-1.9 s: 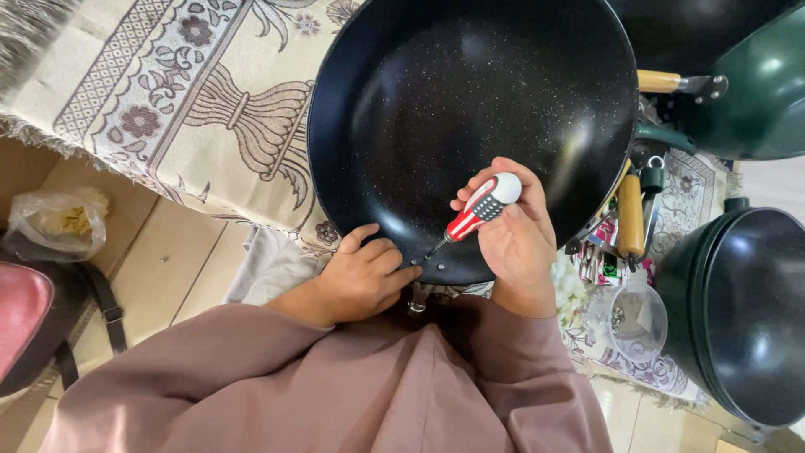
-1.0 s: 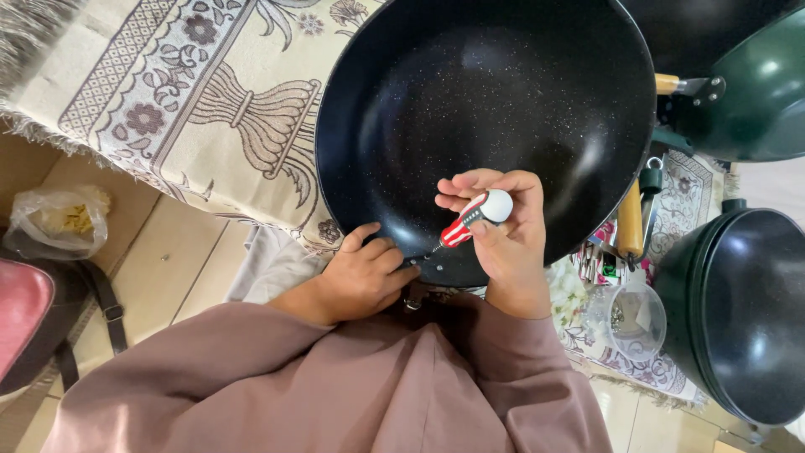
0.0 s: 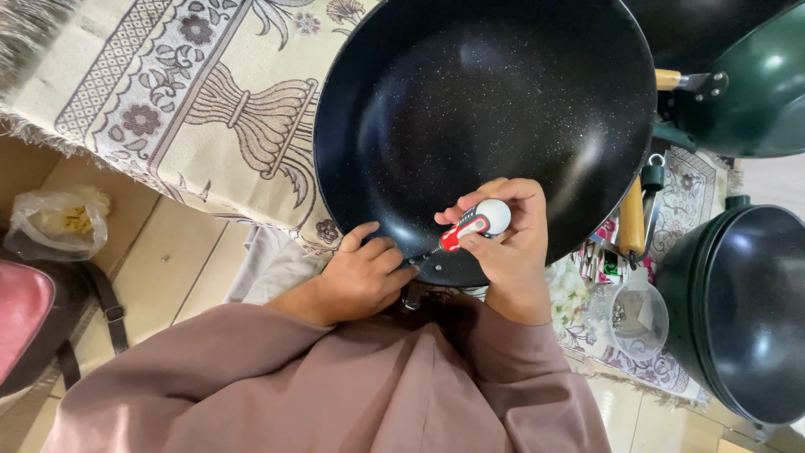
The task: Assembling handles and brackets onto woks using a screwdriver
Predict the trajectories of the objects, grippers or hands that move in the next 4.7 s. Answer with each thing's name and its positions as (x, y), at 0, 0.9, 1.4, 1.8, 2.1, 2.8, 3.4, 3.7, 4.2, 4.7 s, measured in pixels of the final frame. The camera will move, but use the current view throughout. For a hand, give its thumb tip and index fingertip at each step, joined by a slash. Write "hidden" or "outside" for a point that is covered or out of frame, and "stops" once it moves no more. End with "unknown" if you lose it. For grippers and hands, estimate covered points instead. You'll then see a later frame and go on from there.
black speckled wok with metal bracket: (484, 126) (477, 127) (476, 126) (478, 126) (481, 126) (484, 128) (485, 130) (477, 130) (475, 135) (470, 135)
American flag pattern screwdriver: (469, 228) (515, 230) (512, 229) (505, 221) (491, 218) (483, 221) (499, 222) (501, 225) (498, 238) (510, 243)
right hand: (461, 244)/(498, 200) (545, 211)/(550, 195) (542, 208)/(547, 193) (556, 206)/(534, 177) (517, 214)/(520, 173) (509, 220)/(505, 179) (479, 199)/(510, 188) (535, 201)/(516, 164) (506, 239)/(506, 201) (483, 218)/(517, 211)

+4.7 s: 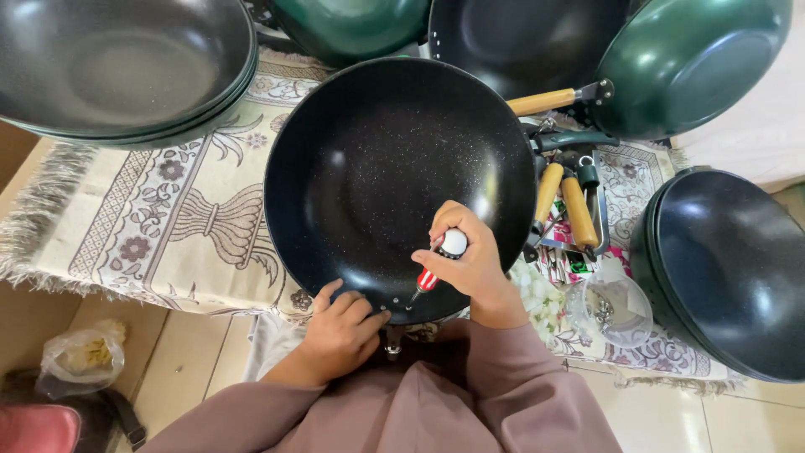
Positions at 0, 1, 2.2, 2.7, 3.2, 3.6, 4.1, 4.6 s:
black speckled wok with metal bracket: (400, 190) (398, 191) (366, 193) (355, 187) (337, 190) (323, 195) (295, 202) (294, 202)
American flag pattern screwdriver: (435, 267) (433, 244) (550, 231) (566, 219) (552, 226) stops
left hand: (377, 327)/(386, 314) (378, 324)/(388, 311) (377, 318)/(392, 312) (386, 315)/(384, 312) (394, 324)/(393, 305) (414, 322)/(415, 303) (442, 312)/(442, 292) (451, 326)/(454, 317)
right hand: (414, 253)/(437, 239) (425, 210)/(437, 207) (593, 243)/(634, 246) (556, 222)/(580, 235) (476, 285)/(491, 271) (439, 309)/(446, 296) (452, 265)/(459, 244) (462, 269)/(474, 248)

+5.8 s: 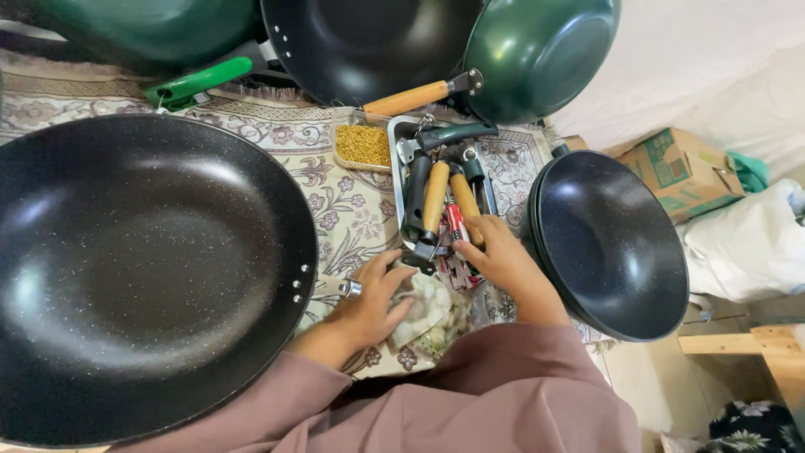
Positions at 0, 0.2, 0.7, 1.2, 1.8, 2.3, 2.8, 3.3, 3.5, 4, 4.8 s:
black tubular handle grip: hidden hidden hidden hidden hidden hidden hidden hidden hidden (508, 160) (473, 295)
left hand: (410, 300)/(415, 270) (409, 299)/(412, 269) (408, 304)/(414, 275) (408, 309)/(416, 281) (432, 308)/(439, 271) (433, 288)/(443, 252) (429, 292)/(437, 259) (420, 260)/(423, 250) (417, 258)/(420, 249) (413, 252)/(412, 230) (421, 319)/(424, 278)
right hand: (457, 243)/(464, 219) (442, 253)/(455, 220) (479, 190)/(478, 176) (477, 192)/(494, 182) (483, 180)/(493, 189) (480, 183)/(488, 192) (482, 186)/(490, 197) (475, 196)/(477, 198) (465, 189)/(472, 193) (496, 158)/(508, 148) (474, 289)/(497, 255)

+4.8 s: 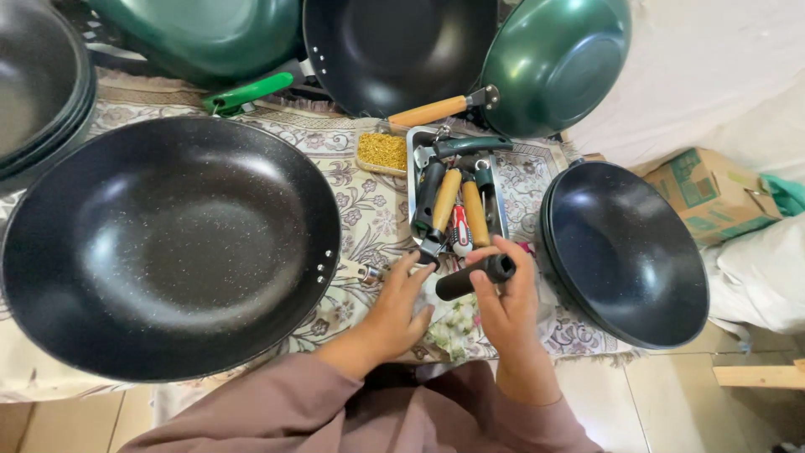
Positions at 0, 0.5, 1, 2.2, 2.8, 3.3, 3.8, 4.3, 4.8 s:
black speckled wok with metal bracket: (172, 248) (172, 248) (192, 242) (183, 236) (181, 237) (177, 239) stops
black tubular handle grip: (475, 277) (431, 284) (427, 277) (411, 273) (411, 277) (410, 279) (408, 280) (395, 273) (409, 273)
left hand: (430, 307)/(433, 267) (382, 328)/(373, 295) (387, 279)/(378, 251) (377, 266)/(376, 247) (373, 265)/(366, 254) (373, 263)/(370, 249) (372, 267)/(375, 253) (373, 264)/(375, 249) (395, 282)/(391, 269)
right hand: (476, 271)/(499, 240) (409, 297)/(435, 273) (417, 288)/(436, 264) (414, 280)/(425, 262) (419, 280)/(427, 269) (417, 286)/(426, 273) (421, 290)/(424, 274) (409, 284)/(408, 265) (429, 285)/(444, 275)

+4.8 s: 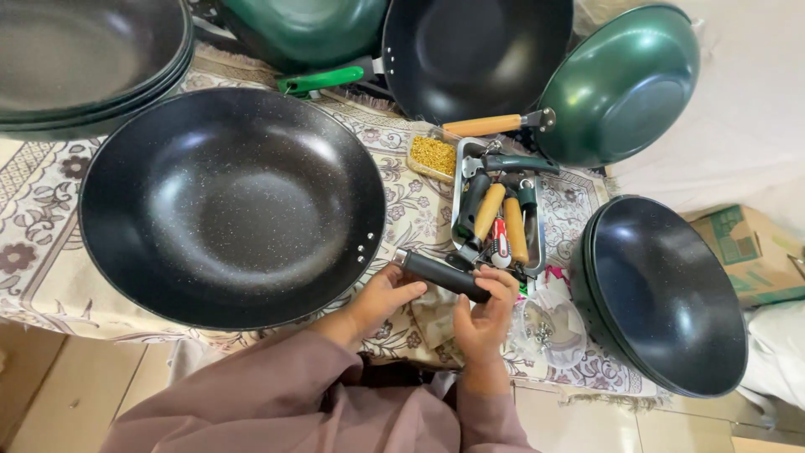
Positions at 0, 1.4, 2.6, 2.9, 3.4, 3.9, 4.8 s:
dark green end cap with long eye bolt: (527, 198) (527, 198) (527, 198) (525, 199) (523, 193) (534, 207) (458, 334)
left hand: (425, 284)/(422, 271) (472, 290)/(478, 273) (474, 295)/(477, 272) (477, 294)/(479, 274) (476, 291)/(479, 270) (477, 292)/(480, 270) (475, 285)/(483, 267)
right hand: (462, 290)/(479, 282) (537, 310)/(540, 310) (533, 216)/(541, 221) (525, 219)/(530, 224) (537, 211)/(540, 216) (549, 241)/(544, 235) (501, 328)/(491, 328)

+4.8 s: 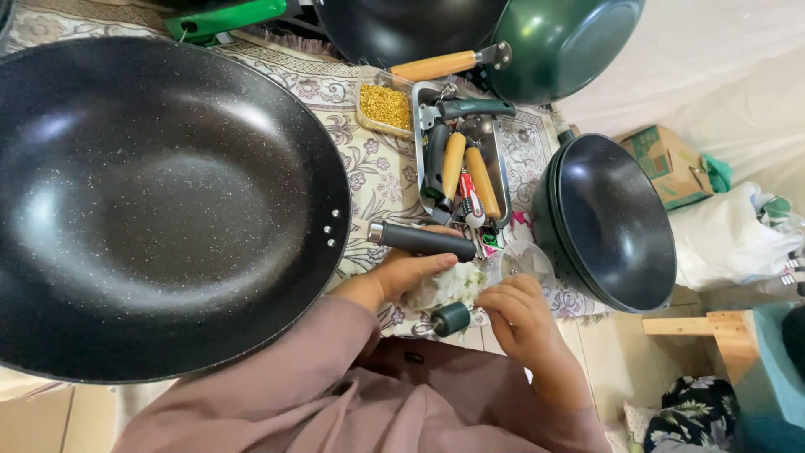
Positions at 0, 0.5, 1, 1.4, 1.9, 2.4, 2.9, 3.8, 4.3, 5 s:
black speckled wok with metal bracket: (148, 209) (156, 217) (160, 209) (146, 208) (142, 209) (155, 216) (176, 227) (158, 214) (139, 205) (141, 208)
black tubular handle grip: (426, 242) (425, 239) (435, 236) (431, 238) (427, 249) (416, 276) (420, 283) (411, 274) (405, 261) (418, 259)
dark green end cap with long eye bolt: (450, 320) (430, 286) (437, 278) (446, 284) (518, 312) (533, 346) (525, 377) (480, 304) (476, 286) (477, 275)
left hand: (455, 260)/(460, 238) (455, 250)/(461, 228) (473, 255)/(477, 230) (467, 255)/(472, 231) (453, 267)/(460, 247) (440, 292)/(446, 270) (444, 300)/(452, 279) (437, 293)/(440, 262) (451, 300)/(455, 268) (467, 291)/(478, 256)
right hand: (488, 303)/(478, 303) (452, 260)/(459, 262) (432, 293)/(455, 266) (433, 294)/(459, 268) (501, 318)/(524, 301) (517, 353)/(540, 327) (514, 386)/(522, 352) (474, 318)/(485, 296) (469, 296)/(482, 272) (493, 261)/(482, 257)

